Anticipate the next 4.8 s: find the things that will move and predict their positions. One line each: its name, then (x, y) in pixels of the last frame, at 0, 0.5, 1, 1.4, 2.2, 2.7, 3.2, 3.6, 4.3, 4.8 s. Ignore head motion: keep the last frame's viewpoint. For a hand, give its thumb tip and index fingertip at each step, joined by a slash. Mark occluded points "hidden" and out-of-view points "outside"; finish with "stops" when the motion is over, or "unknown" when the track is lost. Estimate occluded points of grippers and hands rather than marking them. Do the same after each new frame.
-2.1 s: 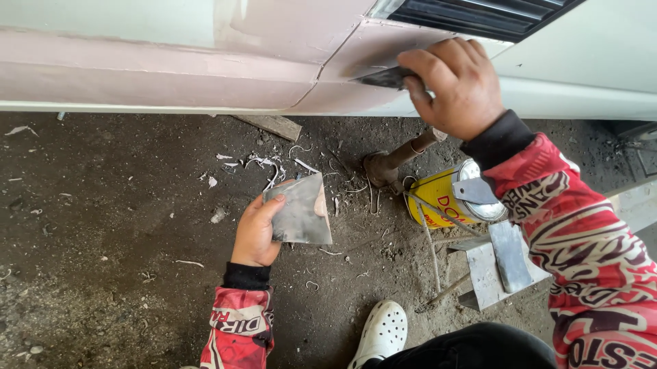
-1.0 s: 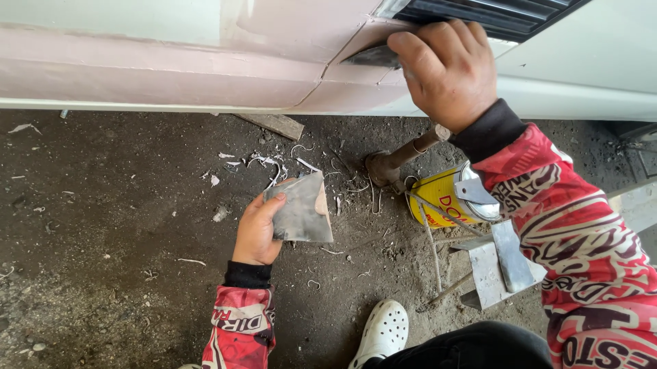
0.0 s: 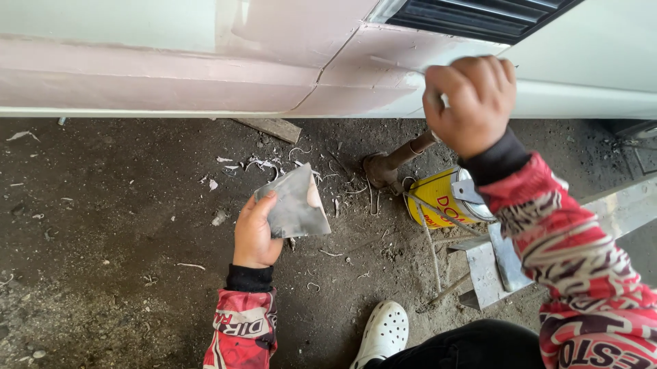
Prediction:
metal spreader with pink filler: (295, 205) (321, 208) (306, 208) (305, 203) (357, 189) (338, 178) (272, 213) (278, 242) (295, 236) (293, 235)
plain metal spreader: (400, 67) (382, 170) (407, 88) (430, 126) (425, 142) (394, 192) (390, 141) (396, 109) (398, 102) (398, 103)
left hand: (274, 195)/(281, 186) (293, 188)/(309, 176) (281, 195)/(291, 185) (281, 190)/(290, 180) (335, 184)/(338, 172) (314, 176)/(317, 168) (257, 202)/(259, 202) (262, 229)/(265, 234) (281, 219)/(285, 225) (279, 218)/(283, 224)
right hand: (433, 80)/(428, 71) (402, 166)/(397, 135) (434, 91)/(430, 79) (443, 120)/(441, 106) (433, 164)/(451, 137) (407, 207)/(381, 175) (408, 140)/(393, 135) (423, 109)/(407, 103) (427, 97)/(410, 96) (426, 98)/(408, 97)

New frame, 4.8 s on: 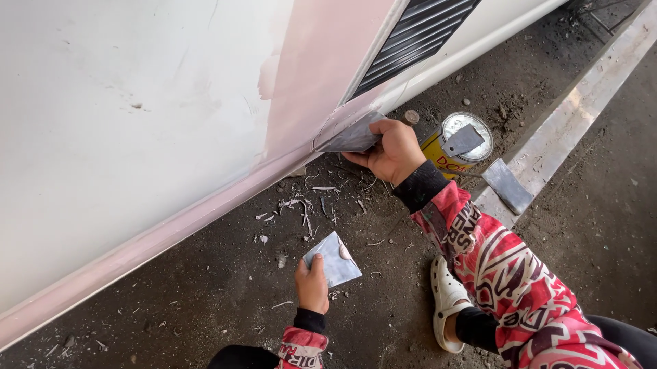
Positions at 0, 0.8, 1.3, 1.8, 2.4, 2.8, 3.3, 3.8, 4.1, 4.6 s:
plain metal spreader: (354, 135) (350, 127) (363, 118) (364, 135) (356, 130) (364, 115) (369, 130) (368, 129) (363, 124) (381, 108)
right hand: (373, 124)/(359, 123) (374, 108)/(360, 111) (387, 109)/(371, 108) (385, 126)/(371, 123) (377, 117)/(362, 117) (387, 102)/(373, 104) (392, 120)/(377, 117) (390, 118)/(374, 116) (384, 111)/(369, 112) (400, 107)/(387, 104)

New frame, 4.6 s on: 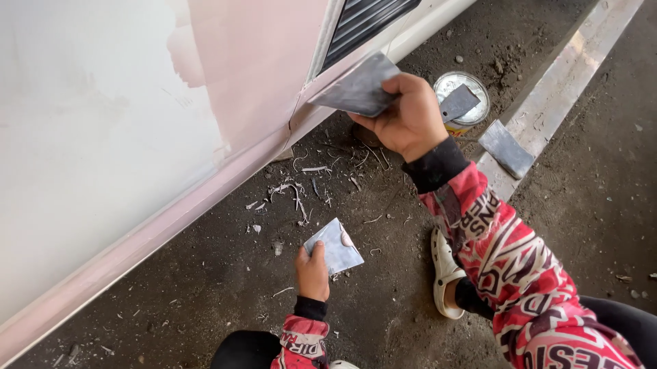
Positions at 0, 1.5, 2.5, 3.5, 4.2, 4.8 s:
metal spreader with pink filler: (335, 247) (338, 220) (276, 228) (268, 241) (264, 244) (268, 226)
plain metal spreader: (361, 88) (361, 194) (358, 135) (322, 117) (309, 130) (314, 199)
left hand: (318, 245)/(323, 244) (316, 226)/(317, 216) (259, 234)/(255, 218) (252, 246)/(250, 235) (247, 250)/(243, 240) (243, 234)/(240, 217)
right hand: (382, 85)/(368, 83) (385, 206)/(365, 169) (348, 167)/(351, 137) (305, 150)/(305, 127) (293, 165)/(291, 144) (338, 220)/(315, 204)

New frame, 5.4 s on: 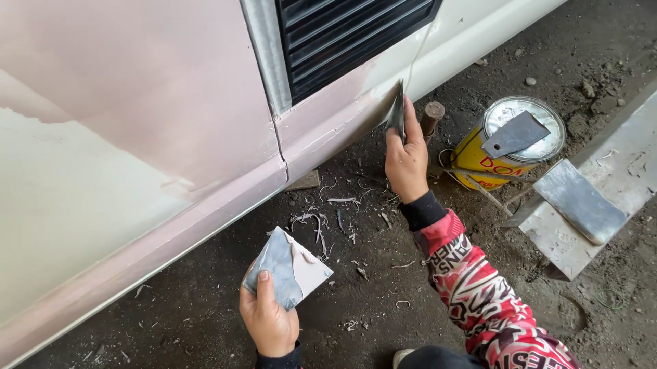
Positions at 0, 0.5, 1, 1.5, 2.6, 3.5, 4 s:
metal spreader with pink filler: (288, 270) (273, 277) (262, 277) (281, 266) (288, 240) (294, 240) (298, 242)
plain metal spreader: (396, 111) (336, 155) (292, 202) (342, 264) (362, 130) (359, 102) (377, 145)
left hand: (262, 273)/(266, 257) (247, 282)/(251, 267) (237, 285)/(241, 271) (255, 271)/(256, 253) (261, 244)/(268, 229) (269, 243)/(274, 226) (271, 243)/(278, 228)
right hand: (390, 132)/(405, 97) (320, 173)/(344, 132) (286, 223)/(300, 176) (360, 270)/(328, 247) (387, 108)/(370, 109) (388, 77)/(367, 85) (396, 133)/(388, 128)

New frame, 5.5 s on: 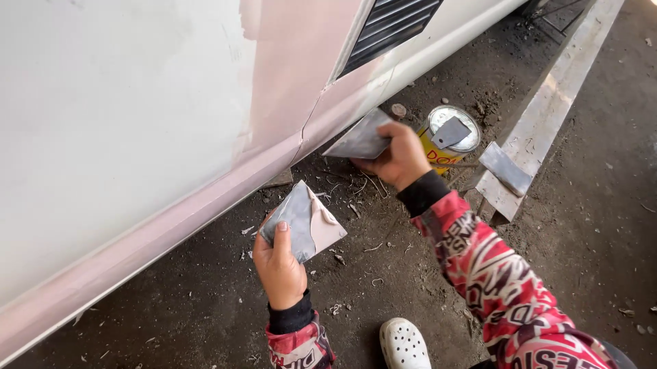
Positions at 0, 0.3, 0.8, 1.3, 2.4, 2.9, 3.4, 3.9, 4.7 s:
metal spreader with pink filler: (303, 222) (297, 221) stops
plain metal spreader: (360, 138) (335, 150) (345, 131) (352, 146) (333, 152) (345, 133) (335, 152) (345, 132) (346, 110)
left hand: (280, 225)/(283, 212) (275, 224)/(278, 212) (268, 227)/(270, 214) (269, 225)/(272, 212) (263, 224)/(265, 213) (264, 224)/(265, 213) (265, 224)/(266, 213) (267, 224)/(268, 213) (270, 223)/(270, 212)
right hand: (380, 126)/(373, 124) (349, 141)/(338, 138) (361, 121)/(346, 115) (367, 140)/(358, 134) (341, 150)/(331, 146) (357, 130)/(348, 120) (344, 152)/(337, 148) (357, 130)/(348, 122) (365, 88)/(347, 98)

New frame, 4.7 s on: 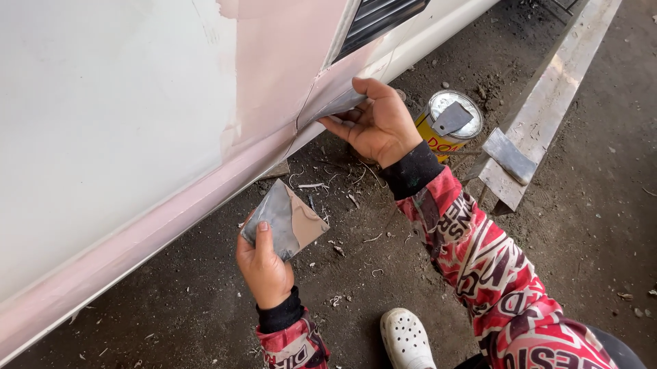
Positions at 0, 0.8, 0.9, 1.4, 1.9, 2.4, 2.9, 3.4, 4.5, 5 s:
plain metal spreader: (340, 104) (380, 106) (365, 125) (337, 138) (347, 115) (354, 95) (370, 107) (365, 92) (353, 100) (329, 216)
left hand: (261, 224)/(260, 212) (263, 223)/(264, 211) (262, 225)/(264, 212) (261, 226)/(263, 213) (262, 226)/(262, 213) (265, 225)/(264, 212) (266, 225)/(270, 213) (269, 225)/(271, 213) (273, 225)/(278, 216) (258, 235)/(253, 218)
right hand: (360, 80)/(340, 91) (398, 99)/(386, 96) (379, 120)/(370, 114) (348, 133)/(339, 128) (364, 99)/(347, 104) (374, 75)/(353, 86) (393, 98)/(377, 96) (385, 78)/(372, 82) (358, 129)/(351, 89) (348, 228)/(309, 206)

